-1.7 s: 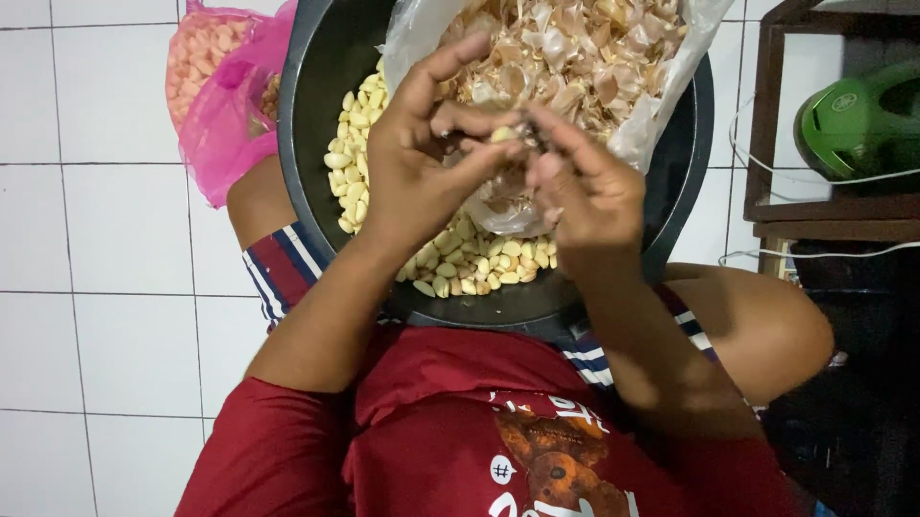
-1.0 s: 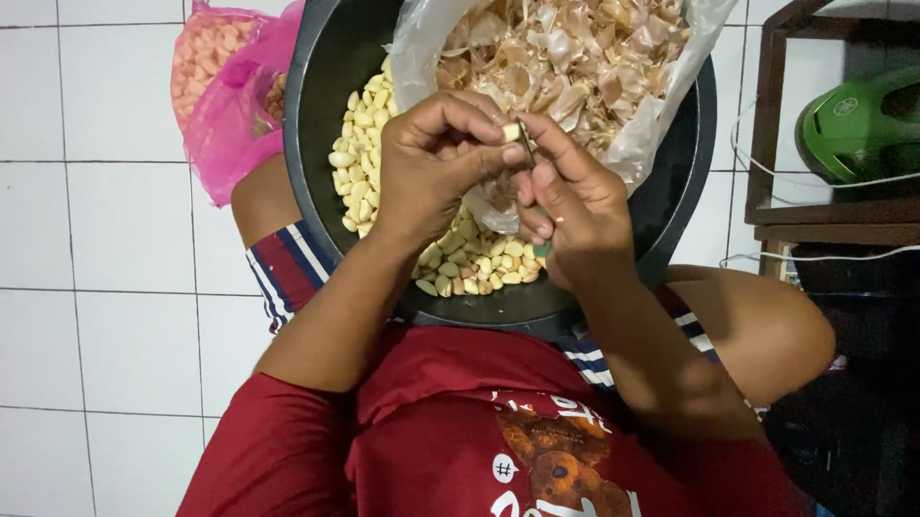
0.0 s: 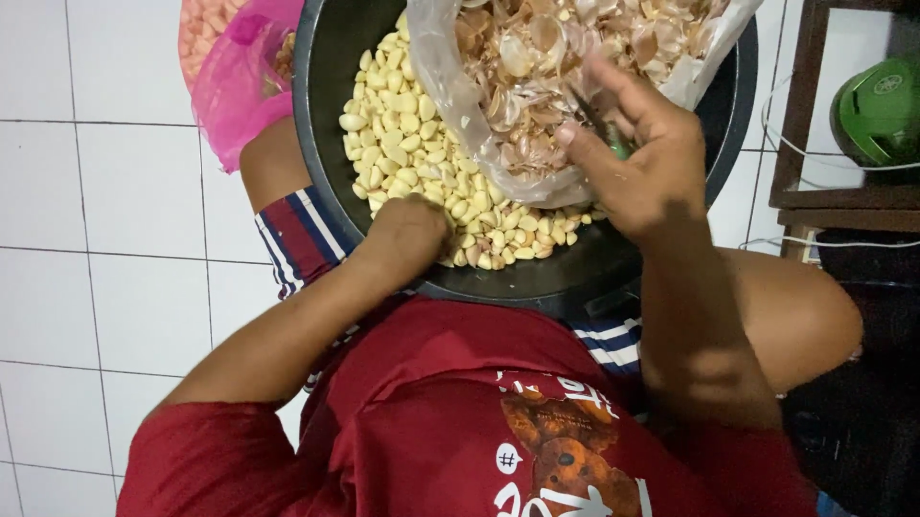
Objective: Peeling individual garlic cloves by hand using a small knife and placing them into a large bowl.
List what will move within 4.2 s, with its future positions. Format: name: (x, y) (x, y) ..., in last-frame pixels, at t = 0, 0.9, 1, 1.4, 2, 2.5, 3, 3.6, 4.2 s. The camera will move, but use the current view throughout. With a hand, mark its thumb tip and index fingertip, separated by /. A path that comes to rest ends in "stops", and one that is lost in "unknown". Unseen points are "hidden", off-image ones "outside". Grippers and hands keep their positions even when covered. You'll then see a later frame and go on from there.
small knife with green handle: (601, 126) (590, 116) (593, 107) (585, 118) (585, 143) (582, 147) (588, 98) (572, 114) (575, 122)
garlic clove: hidden (527, 81) (540, 70) (549, 73) (568, 75) (529, 72) (534, 79) (539, 71) (539, 89)
left hand: (447, 239)/(433, 233) (540, 114)/(540, 34) (545, 107)/(555, 37) (549, 98)/(548, 44) (572, 100)/(559, 65) (550, 83)/(535, 43) (553, 93)/(544, 49) (553, 88)/(546, 61) (549, 103)/(547, 63)
right hand: (574, 140)/(590, 54) (599, 125)/(579, 50) (595, 127)/(614, 24) (581, 141)/(584, 48) (597, 115)/(585, 63) (593, 119)/(587, 69) (594, 107)/(591, 45) (581, 123)/(577, 54) (582, 130)/(569, 80)

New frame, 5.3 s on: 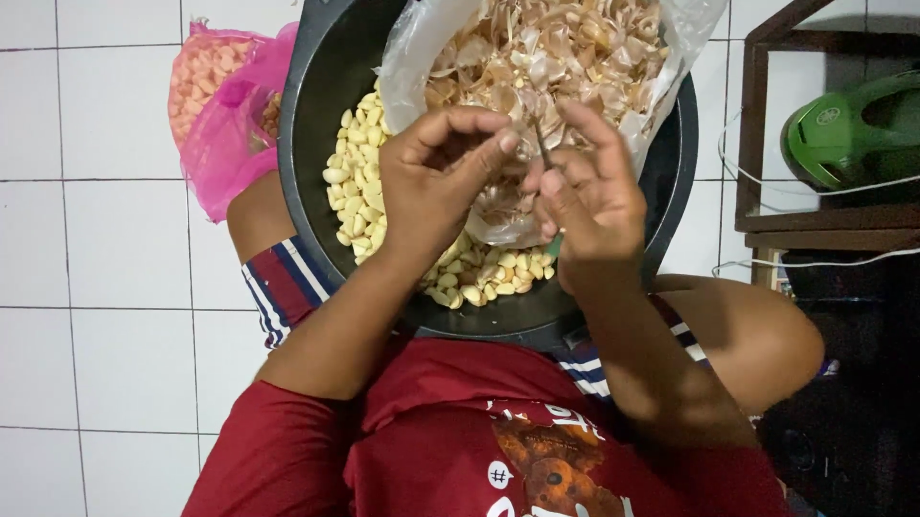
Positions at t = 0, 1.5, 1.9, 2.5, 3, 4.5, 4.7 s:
small knife with green handle: (546, 161) (532, 187) (537, 170) (523, 181) (525, 182) (591, 142) (561, 155)
garlic clove: (515, 138) (511, 131) (505, 138) (498, 145) (502, 155) hidden hidden
left hand: (509, 143)/(503, 124) (501, 136)/(495, 119) (495, 145)/(497, 126) (490, 162)/(482, 143) (489, 157)/(497, 140) (427, 273)/(419, 261) (430, 253)/(441, 236)
right hand: (546, 177)/(566, 105) (537, 177)/(530, 107) (545, 187)/(528, 131) (531, 195)/(516, 137) (537, 190)/(519, 159) (557, 149)/(599, 71) (551, 171)/(544, 113)

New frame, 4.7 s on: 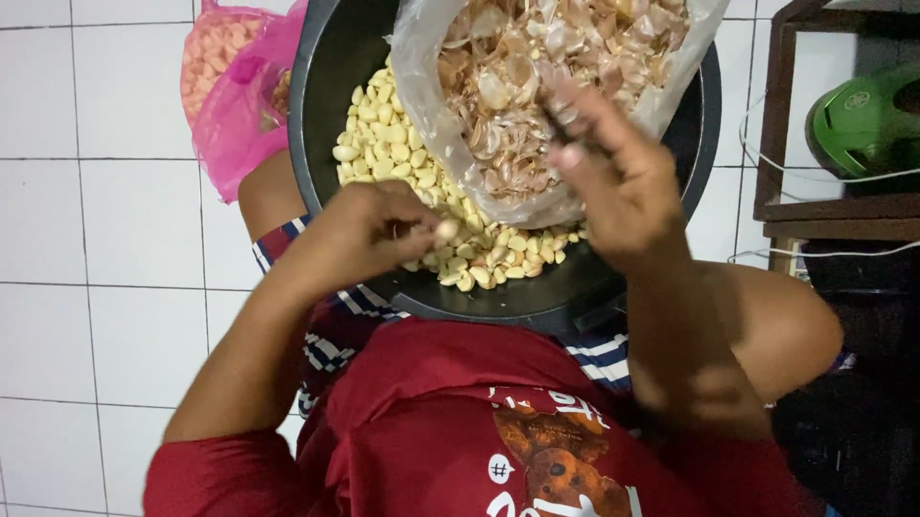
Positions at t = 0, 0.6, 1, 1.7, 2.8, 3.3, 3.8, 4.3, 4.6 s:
small knife with green handle: (572, 139) (536, 160) (556, 146) (553, 125) (542, 143) (572, 116) (565, 129) (575, 145) (569, 155)
garlic clove: (446, 230) (516, 116) (534, 125) (516, 118) (510, 131) hidden hidden hidden hidden
garlic clove: hidden hidden hidden hidden hidden hidden hidden (496, 147) (503, 173)
left hand: (435, 241)/(447, 224) (511, 141)/(501, 89) (535, 143)/(527, 126) (524, 133)/(512, 97) (522, 144)/(501, 116) (421, 216)/(417, 202) (463, 271)/(455, 265) (488, 167)/(503, 122) (502, 203)/(496, 175)
right hand: (561, 156)/(555, 94) (537, 190)/(534, 115) (555, 175)/(550, 118) (557, 144)/(551, 95) (552, 149)/(542, 102) (573, 136)/(577, 71) (561, 148)/(568, 95) (581, 152)/(564, 94) (575, 161)/(558, 106)

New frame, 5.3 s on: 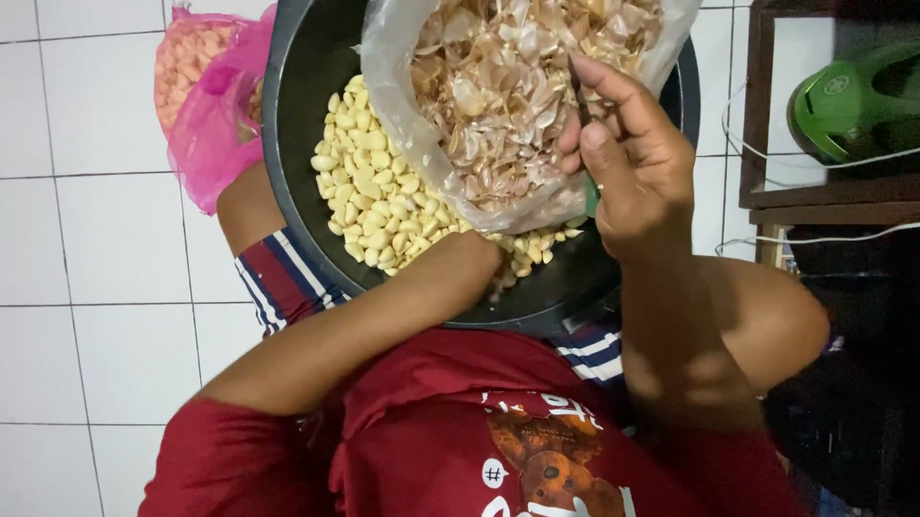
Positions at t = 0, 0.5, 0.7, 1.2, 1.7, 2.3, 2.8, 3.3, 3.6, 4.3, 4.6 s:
small knife with green handle: (584, 118) (540, 146) (539, 148) (536, 150) (534, 155) (543, 161) (538, 166) (517, 147) (520, 151) (534, 129) (562, 108)
garlic clove: hidden (508, 116) (507, 117) (513, 133) (494, 124) (509, 158) (503, 127) (476, 110) (474, 115) (488, 126) hidden
left hand: (497, 278)/(496, 290) (512, 139)/(500, 100) (512, 139)/(497, 100) (517, 144)/(510, 121) (492, 144)/(485, 95) (516, 179)/(506, 108) (492, 116)/(507, 98) (497, 132)/(468, 85) (495, 137)/(461, 96) (499, 143)/(481, 75) (397, 182)/(411, 155)
right hand: (587, 132)/(581, 66) (542, 163)/(531, 95) (536, 167)/(525, 97) (546, 156)/(531, 123) (523, 162)/(509, 100) (550, 156)/(534, 134) (549, 161)/(533, 140) (520, 152)/(502, 93) (526, 160)/(503, 94) (544, 147)/(539, 88) (564, 125)/(565, 65)

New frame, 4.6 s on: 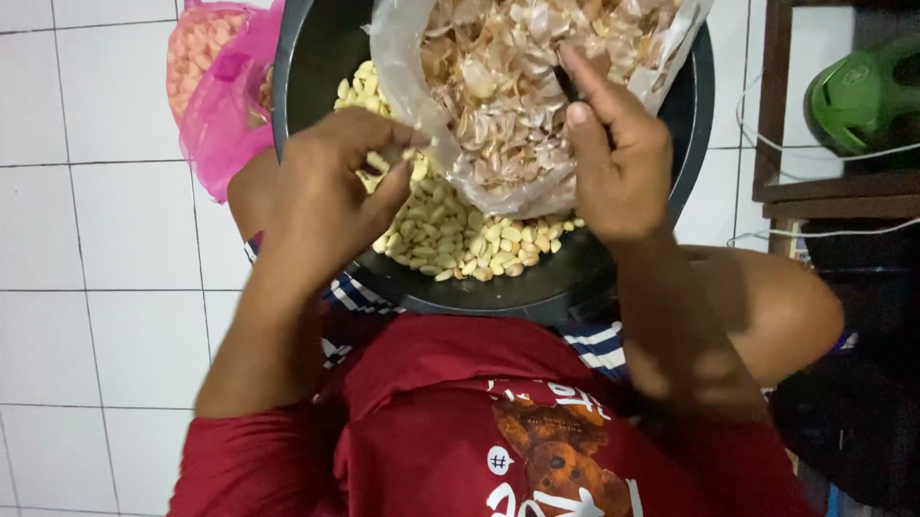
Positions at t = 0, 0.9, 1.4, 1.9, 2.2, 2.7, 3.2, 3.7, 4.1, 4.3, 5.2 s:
small knife with green handle: (571, 92) (553, 109) (584, 137) (576, 122) (548, 127) (542, 130) (553, 148) (562, 145) (538, 133) (541, 146) (588, 114)
garlic clove: hidden hidden hidden hidden (500, 165) (524, 89) (520, 93) (517, 97) (510, 94) (511, 104) hidden
left hand: (402, 168)/(417, 141) (477, 254)/(457, 245) (454, 227)/(443, 220) (475, 232)/(457, 223) (489, 183)/(507, 164) (515, 113)/(512, 74) (534, 133)/(530, 127) (494, 93)/(496, 75) (504, 100)/(503, 87) (506, 105)/(511, 101) (427, 247)/(433, 231)
right hand: (572, 109)/(573, 48) (556, 124)/(551, 94) (551, 130)/(581, 49) (550, 119)/(595, 31) (553, 144)/(561, 56) (545, 149)/(536, 81) (554, 135)/(544, 109) (573, 131)/(561, 98) (544, 130)/(535, 81) (549, 129)/(528, 90) (548, 114)/(583, 25)

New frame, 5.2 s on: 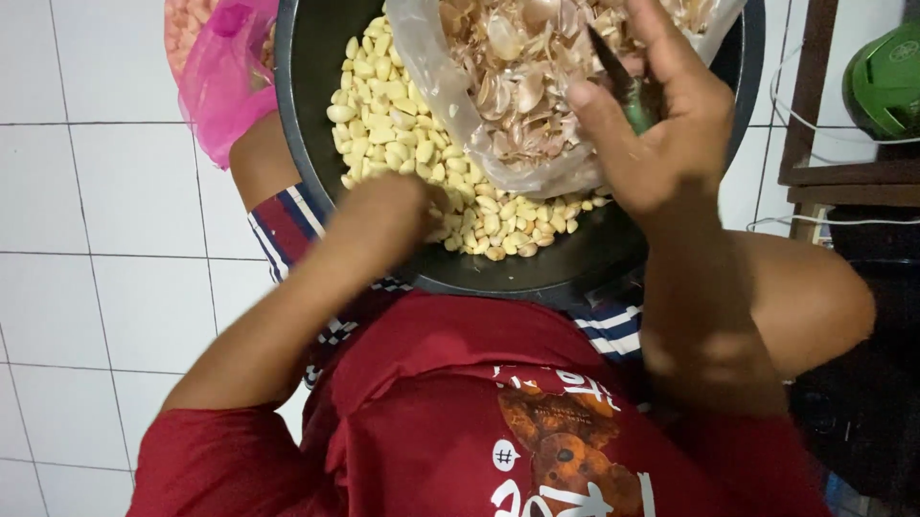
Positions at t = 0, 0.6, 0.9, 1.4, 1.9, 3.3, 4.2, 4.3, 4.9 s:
small knife with green handle: (622, 83) (634, 82) (632, 85) (575, 89) (571, 106) (568, 120) (585, 70) (583, 65) (591, 63)
garlic clove: hidden hidden hidden (503, 77) (516, 73) (522, 64) hidden hidden hidden
left hand: (437, 225)/(444, 208) (479, 246)/(477, 230) (469, 239)/(472, 232) (496, 88)/(509, 53) (510, 79)/(529, 39) (506, 76)/(512, 38) (463, 237)/(451, 235) (472, 235)/(462, 228) (490, 250)/(491, 258)
right hand: (577, 83)/outside (584, 70)/(614, 125) (595, 74)/(627, 13) (570, 109)/(562, 36) (558, 129)/(551, 66) (567, 117)/(545, 55) (580, 81)/(589, 65) (577, 85)/(577, 65) (597, 88)/(592, 58)

